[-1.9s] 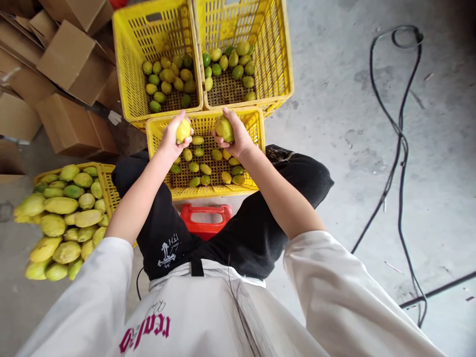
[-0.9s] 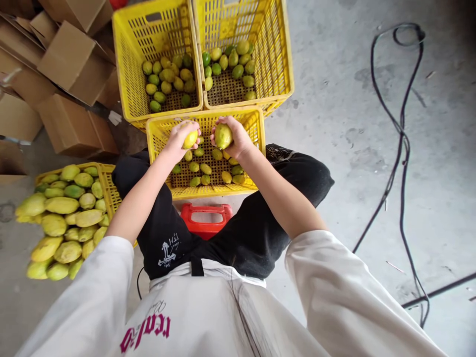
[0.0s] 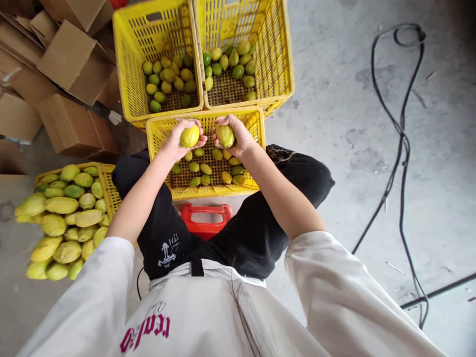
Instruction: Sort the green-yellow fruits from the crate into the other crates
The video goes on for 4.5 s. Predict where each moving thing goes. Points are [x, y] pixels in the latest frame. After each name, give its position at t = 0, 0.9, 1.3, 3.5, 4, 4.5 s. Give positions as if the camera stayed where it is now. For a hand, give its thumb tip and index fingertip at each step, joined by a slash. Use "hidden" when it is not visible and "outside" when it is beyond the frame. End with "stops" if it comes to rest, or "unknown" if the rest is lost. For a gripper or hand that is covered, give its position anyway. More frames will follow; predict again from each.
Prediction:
yellow lemon-like fruit: [190, 136] [187, 137] [164, 143] hidden hidden hidden
yellow-green lemon-like fruit: [225, 135] [232, 138] [236, 165] hidden hidden hidden
left hand: [196, 113]/[197, 125] [188, 121]/[186, 128] [165, 128]/[159, 135] [184, 171]/[177, 166] [197, 164]/[199, 163] [191, 164]/[192, 165]
right hand: [215, 116]/[217, 118] [234, 124]/[232, 124] [238, 159]/[234, 159] unknown

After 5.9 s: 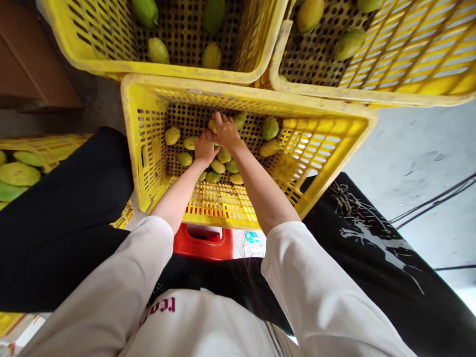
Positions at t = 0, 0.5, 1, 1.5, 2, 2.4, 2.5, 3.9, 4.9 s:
small light green fruit: hidden hidden [200, 189] [198, 309] [197, 304] [201, 268] [199, 265] [202, 266] [203, 257]
bumpy half-green half-yellow fruit: [213, 125] [216, 139] [222, 172] [257, 256] [247, 248] [239, 255] [237, 250] [237, 247] [234, 240]
left hand: [226, 141]/[215, 137] [217, 161]/[209, 151] [208, 198]/[198, 173] [197, 293]/[197, 265] [203, 286]/[198, 272] [201, 242]/[207, 252] [199, 240]/[208, 249] [207, 244]/[206, 247] [205, 231]/[206, 243]

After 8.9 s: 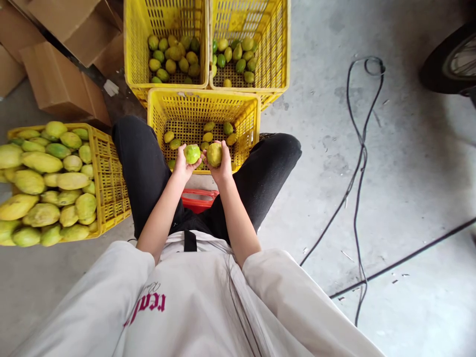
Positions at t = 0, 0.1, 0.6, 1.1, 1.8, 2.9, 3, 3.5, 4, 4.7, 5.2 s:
left hand: [185, 144]/[193, 142] [184, 145]/[195, 142] [191, 139]/[195, 142] [188, 143]/[193, 144] [192, 141]/[193, 143] [185, 141]/[189, 141] [185, 142]/[188, 143] [181, 143]/[185, 144] [184, 140]/[186, 143] [190, 148]/[196, 147] [195, 148]/[195, 149]
right hand: [221, 140]/[216, 142] [218, 140]/[216, 141] [231, 140]/[222, 139] [228, 143]/[218, 139] [227, 142]/[219, 142] [230, 142]/[223, 142] [228, 143]/[223, 143] [225, 146]/[222, 142] [226, 145]/[224, 144] [229, 142]/[225, 145] [228, 148]/[222, 148]

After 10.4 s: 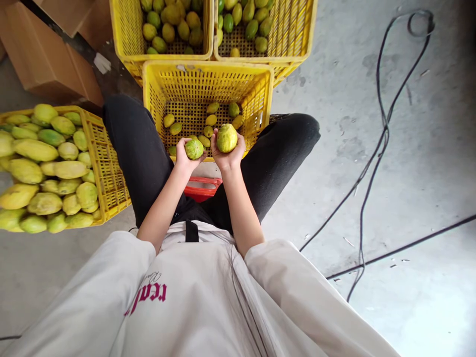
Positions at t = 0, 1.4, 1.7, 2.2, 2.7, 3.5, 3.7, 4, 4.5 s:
left hand: [189, 136]/[189, 140] [184, 138]/[186, 139] [185, 138]/[187, 138] [187, 140]/[190, 137] [190, 137]/[194, 135] stops

